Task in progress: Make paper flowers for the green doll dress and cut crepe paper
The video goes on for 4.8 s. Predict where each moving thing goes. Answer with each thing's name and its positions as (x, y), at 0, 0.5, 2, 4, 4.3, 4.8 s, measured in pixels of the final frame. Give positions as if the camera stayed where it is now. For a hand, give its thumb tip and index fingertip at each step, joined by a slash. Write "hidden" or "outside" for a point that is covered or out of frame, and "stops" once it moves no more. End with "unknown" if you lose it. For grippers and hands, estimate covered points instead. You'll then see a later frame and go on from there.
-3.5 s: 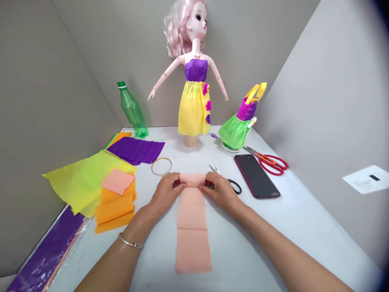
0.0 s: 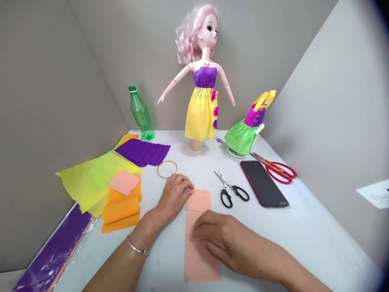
peach crepe paper strip: (196, 230) (199, 236) (204, 240) (197, 234) (199, 233) (198, 214)
left hand: (191, 190)/(194, 191) (192, 198)/(198, 198) (208, 207)/(212, 214) (193, 216)/(203, 206) (194, 215)/(203, 210) (188, 195)/(195, 193)
right hand: (206, 241)/(199, 252) (211, 280)/(207, 276) (207, 273)/(206, 283) unknown

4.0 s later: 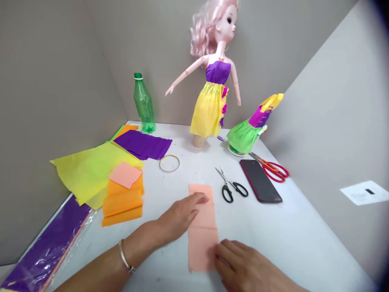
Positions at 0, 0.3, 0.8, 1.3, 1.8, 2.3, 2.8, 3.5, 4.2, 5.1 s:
peach crepe paper strip: (202, 226) (204, 225) (205, 207) (203, 207) (205, 206) (210, 223) (202, 231) (200, 221) (202, 224) (203, 223)
left hand: (198, 210)/(208, 200) (199, 209)/(208, 204) (196, 189)/(201, 188) (200, 206)/(201, 190) (199, 203)/(201, 189) (208, 238)/(203, 231) (190, 279)/(190, 286) (196, 178)/(198, 170) (198, 187)/(202, 190) (196, 188)/(198, 192)

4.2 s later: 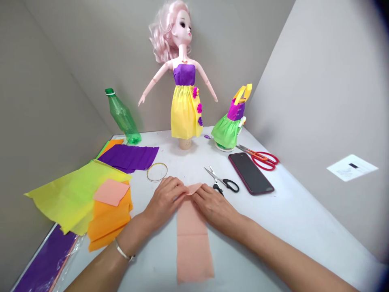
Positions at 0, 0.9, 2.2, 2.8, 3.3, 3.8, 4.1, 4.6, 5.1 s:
peach crepe paper strip: (193, 231) (193, 230) (194, 223) (196, 227) (195, 227) (192, 231) (191, 231) (190, 205) (190, 202)
left hand: (185, 192)/(189, 194) (183, 193)/(186, 197) (198, 232)/(188, 188) (207, 241)/(194, 192) (204, 241)/(195, 194) (187, 209)/(193, 196) (185, 205)/(191, 198) (183, 201)/(188, 190) (185, 201)/(184, 189)
right hand: (197, 201)/(190, 200) (206, 194)/(202, 191) (211, 207)/(203, 210) (209, 195)/(197, 187) (209, 197)/(198, 191) unknown

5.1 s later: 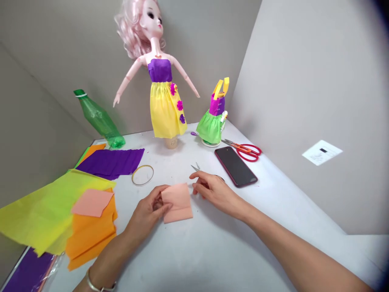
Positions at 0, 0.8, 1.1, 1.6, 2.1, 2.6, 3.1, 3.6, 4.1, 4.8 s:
peach crepe paper strip: (177, 203) (179, 204) (180, 200) (176, 202) (168, 215) (165, 243) (158, 216) (156, 216) stops
black-handled scissors: (202, 173) (202, 173) (202, 173) (202, 173) (202, 173) (202, 173) (203, 179) (198, 204) (188, 218) (182, 227)
left hand: (171, 203)/(171, 190) (168, 202)/(167, 185) (177, 218)/(181, 217) (200, 271)/(193, 213) (159, 221)/(155, 191) (159, 233)/(161, 231) (153, 208)/(156, 212) (150, 213)/(155, 213) (146, 215)/(155, 209) (148, 216)/(152, 216)
right hand: (196, 184)/(189, 182) (205, 176)/(201, 176) (184, 189)/(180, 182) (180, 193)/(182, 191) (172, 208)/(182, 208) (174, 220)/(184, 222) (209, 186)/(208, 182) (206, 216)/(192, 193) (212, 242)/(188, 214) (205, 248)/(180, 222)

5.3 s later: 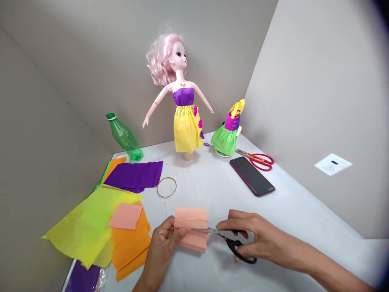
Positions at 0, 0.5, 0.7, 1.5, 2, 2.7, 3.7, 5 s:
peach crepe paper strip: (191, 228) (190, 228) (191, 228) (192, 229) (192, 229) (193, 231) (192, 228) (184, 220)
black-handled scissors: (226, 238) (225, 235) (224, 236) (222, 235) (221, 234) (223, 237) (251, 207) (251, 207)
orange thread snips: (249, 156) (249, 156) (249, 156) (249, 156) (249, 156) (249, 156) (249, 156) (218, 219)
left hand: (186, 227)/(185, 233) (187, 227)/(185, 234) (189, 228)/(185, 235) (188, 228)/(186, 233) (189, 229)/(188, 230) (191, 227)/(191, 231) (189, 224)/(186, 234) (181, 218)/(180, 224)
right hand: (242, 251)/(217, 235) (243, 249)/(218, 236) (242, 251)/(216, 236) (238, 249)/(213, 231) (233, 247)/(211, 231) (239, 252)/(213, 235) (262, 180)/(256, 178) (212, 212)/(218, 215)

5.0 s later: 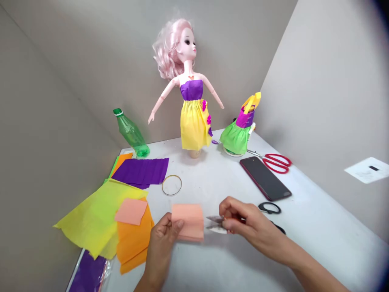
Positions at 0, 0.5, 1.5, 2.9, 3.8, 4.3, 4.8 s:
peach crepe paper strip: (188, 221) (188, 221) (193, 224) (199, 228) (201, 230) stops
orange thread snips: (225, 224) (220, 226) (220, 230) (215, 232) (214, 235) stops
left hand: (186, 219)/(184, 225) (186, 220)/(185, 220) (191, 224)/(190, 223) (199, 234)/(199, 236) (202, 235)/(202, 234) (202, 236)/(202, 236) (204, 237)/(205, 234)
right hand: (219, 217)/(225, 220) (216, 235)/(229, 236) (217, 236)/(234, 242) (213, 240)/(227, 245) (212, 244)/(224, 248) stops

